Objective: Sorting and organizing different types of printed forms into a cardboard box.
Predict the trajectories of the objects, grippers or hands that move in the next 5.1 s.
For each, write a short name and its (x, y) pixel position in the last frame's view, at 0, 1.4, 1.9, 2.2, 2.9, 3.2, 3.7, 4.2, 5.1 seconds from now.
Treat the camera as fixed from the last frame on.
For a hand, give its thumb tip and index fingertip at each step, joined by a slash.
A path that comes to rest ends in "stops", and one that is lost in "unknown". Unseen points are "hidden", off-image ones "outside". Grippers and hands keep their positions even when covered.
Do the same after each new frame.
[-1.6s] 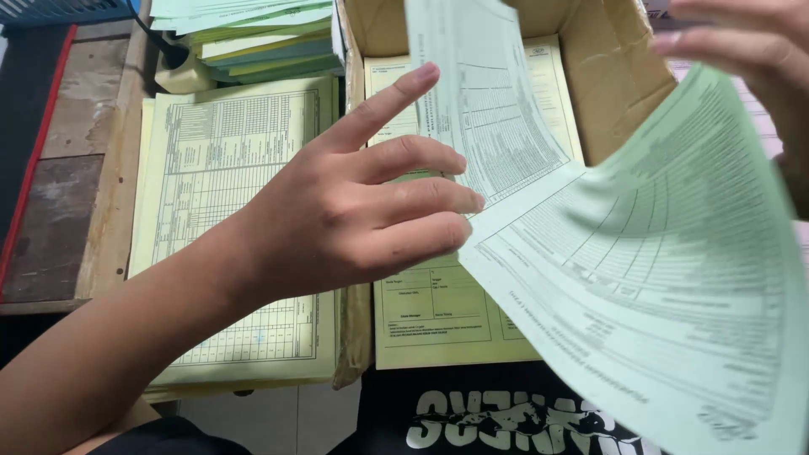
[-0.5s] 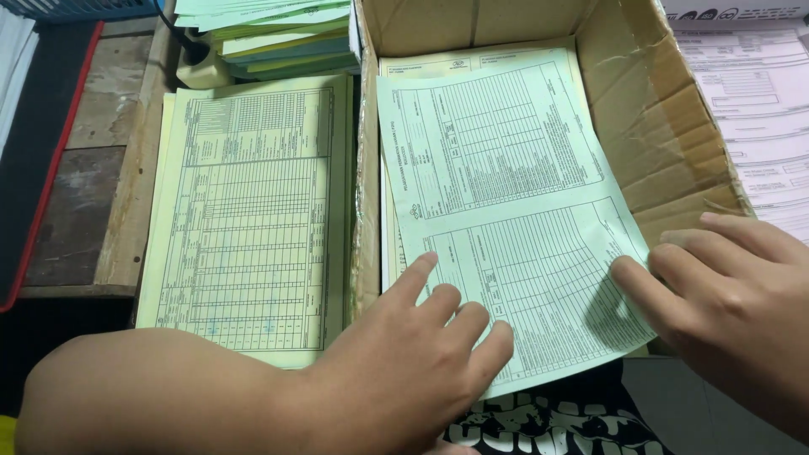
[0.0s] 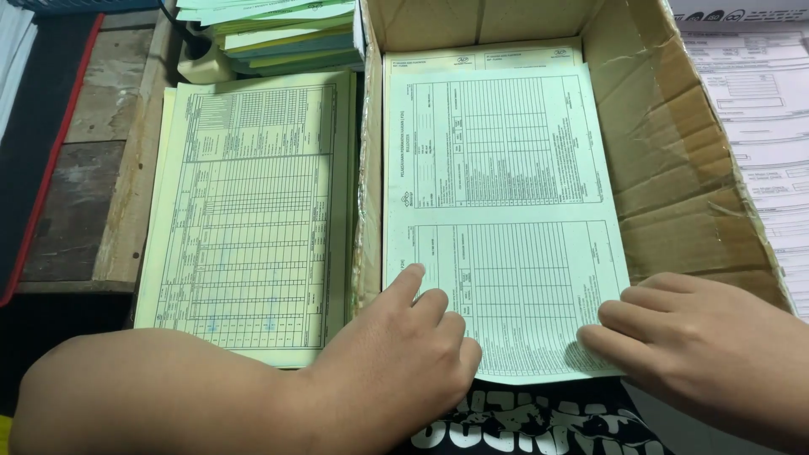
green printed form: (501, 215) (496, 186) (495, 185) (496, 185) (496, 184) (497, 183) (496, 184) (496, 184) (491, 188)
left hand: (430, 348)/(421, 369) (429, 343)/(432, 347) (424, 336)/(432, 341) (414, 346)/(412, 358) (397, 348)/(403, 364) (399, 345)/(403, 362) (402, 340)/(403, 362) (403, 342)/(413, 352) (405, 348)/(417, 342)
right hand: (619, 349)/(598, 341) (599, 379)/(594, 322) (602, 370)/(587, 321) (599, 370)/(585, 325) (596, 361)/(579, 328) (603, 349)/(576, 320) (639, 335)/(580, 317) (633, 337)/(575, 316) (612, 348)/(572, 318)

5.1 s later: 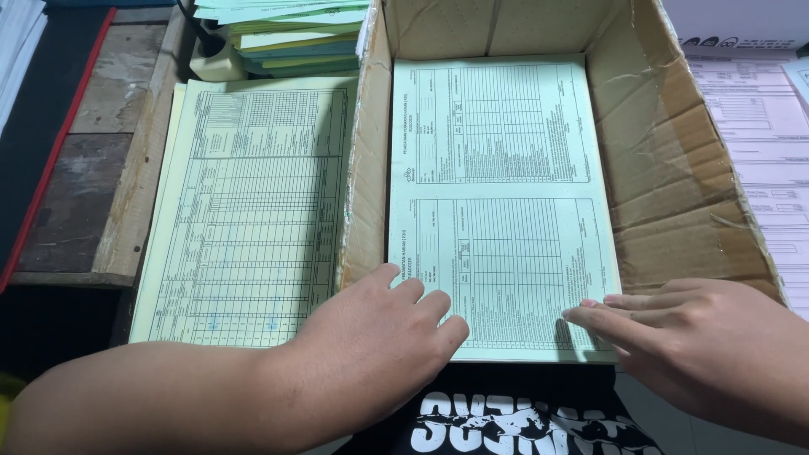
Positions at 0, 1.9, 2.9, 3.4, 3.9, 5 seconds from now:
green printed form: (498, 192) (521, 182) (521, 182) (521, 182) (521, 182) hidden
white checklist form: hidden outside outside outside (732, 65) (495, 213)
pink printed form: (761, 162) outside outside stops
left hand: (411, 344)/(424, 339) (532, 327)/(533, 299) (545, 324)/(542, 305) (549, 325)/(562, 291) (591, 226)/(703, 103) (471, 315)/(472, 277)
right hand: (613, 350)/(575, 320) outside outside outside (709, 202)/(683, 194) (637, 301)/(572, 264)

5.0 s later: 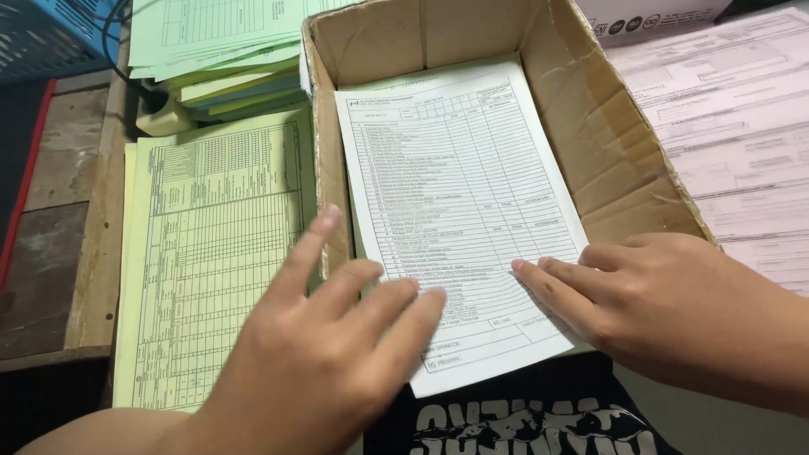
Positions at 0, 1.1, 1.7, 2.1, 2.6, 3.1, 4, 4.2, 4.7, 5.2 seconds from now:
white checklist form: (455, 221) (458, 204) (470, 202) (461, 184) stops
pink printed form: (733, 139) (733, 139) (733, 139) (733, 139) (752, 138) (695, 138) (682, 133) (726, 199) (689, 147) (527, 115)
left hand: (429, 334)/(424, 297) (405, 355)/(436, 287) (452, 423)/(497, 262) (575, 378)/(698, 235) (707, 326)/(674, 250) (752, 326)/(645, 259) (722, 290)/(778, 208) (721, 284)/outside (695, 182)/(699, 181) (417, 283)/(439, 251)
right hand: (596, 286)/(529, 261) (578, 347)/(511, 294) (725, 309)/(724, 139) (711, 344)/(695, 226) (769, 275)/(752, 247) (792, 225)/(794, 266) (806, 227)/(792, 224) outside/(807, 244) (771, 265)/(773, 201) (643, 229)/(559, 215)

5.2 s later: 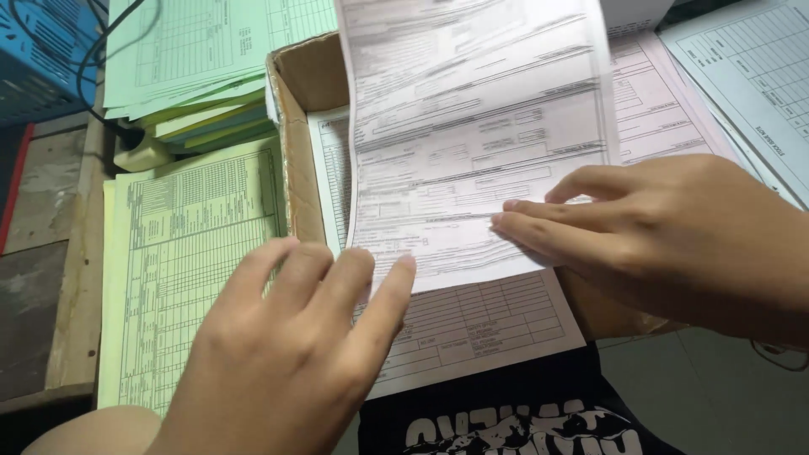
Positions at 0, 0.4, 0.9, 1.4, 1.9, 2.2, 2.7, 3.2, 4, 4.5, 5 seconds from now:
pink printed form: (478, 133) (421, 172) (416, 219) (416, 223) (414, 221) (414, 217) (413, 219) (398, 254) stops
yellow printed table form: (190, 278) (190, 278) (190, 278) (190, 278) (190, 278) (190, 278) (190, 278) (190, 278) (220, 303) (181, 292) (292, 233)
left hand: (384, 296)/(402, 264) (343, 313)/(342, 349) (378, 365)/(371, 375) (407, 407)/(378, 422) (414, 423)/(377, 428) (407, 436)/(369, 436) (383, 425)/(375, 430) (288, 441)/outside (283, 398)/(267, 338) (184, 414)/(190, 346) outside/(229, 372)
right hand: (594, 230)/(515, 223) (516, 277)/(477, 261) (521, 369)/(424, 296) (521, 369)/(422, 292) (520, 380)/(505, 352) (542, 404)/(499, 380) (484, 395)/(451, 370) (349, 299)/(275, 289) (310, 308)/(294, 283) (308, 309)/(208, 255) (335, 242)/(295, 242)

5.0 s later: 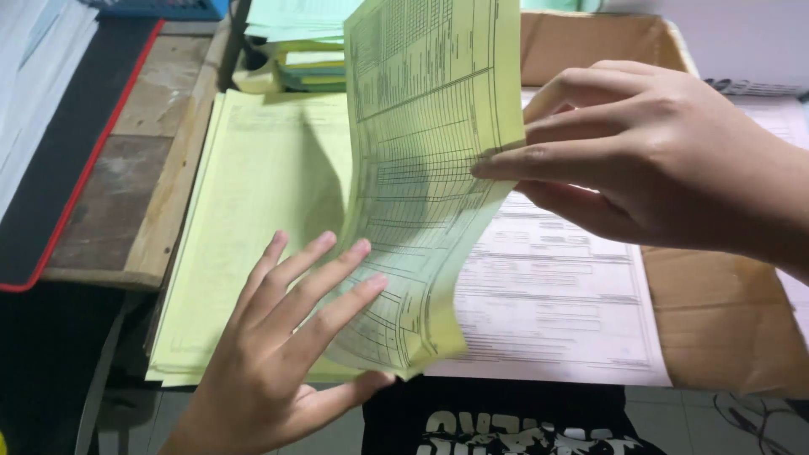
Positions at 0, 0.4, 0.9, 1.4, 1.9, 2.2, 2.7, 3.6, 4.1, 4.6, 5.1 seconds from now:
yellow printed table form: (423, 177) (482, 190) (484, 178) (439, 223) (435, 220) (434, 209) (436, 211) (436, 206) (436, 206) (436, 206) (442, 204)
left hand: (396, 381)/(377, 281) (460, 285)/(470, 282) (463, 238)/(461, 298) (382, 372)/(398, 357) (383, 390)/(395, 326) (382, 346)/(393, 320) (377, 352)/(394, 319) (394, 347)/(397, 320) (380, 342)/(393, 325) (383, 346)/(392, 326) (374, 377)/(408, 317)
right hand: (516, 187)/(480, 175) (641, 227)/(592, 162) (630, 314)/(583, 235) (544, 343)/(517, 295) (509, 416)/(479, 369) outside/(489, 392) (502, 447)/(461, 381) (512, 438)/(440, 402) unknown

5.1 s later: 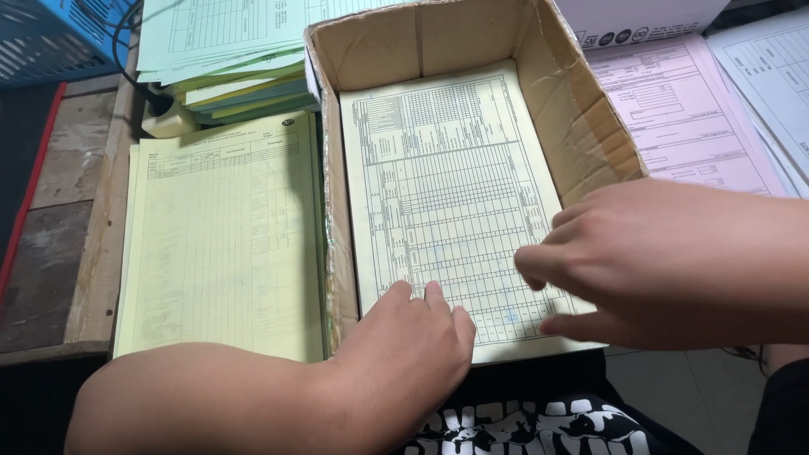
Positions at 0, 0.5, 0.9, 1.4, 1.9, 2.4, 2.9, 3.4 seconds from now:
left hand: (423, 390)/(443, 323) (432, 328)/(429, 336) (432, 327)/(429, 334) (454, 346)/(424, 333) (380, 130)/(383, 139) (290, 46)/(279, 33) (251, 27)/(279, 17) (231, 50)/(257, 58)
right hand: (552, 337)/(549, 285) (519, 326)/(544, 308) (521, 325)/(536, 304) (518, 345)/(528, 301) (446, 133)/(426, 86) (373, 62)/(364, 5) (388, 70)/outside (387, 74)/outside

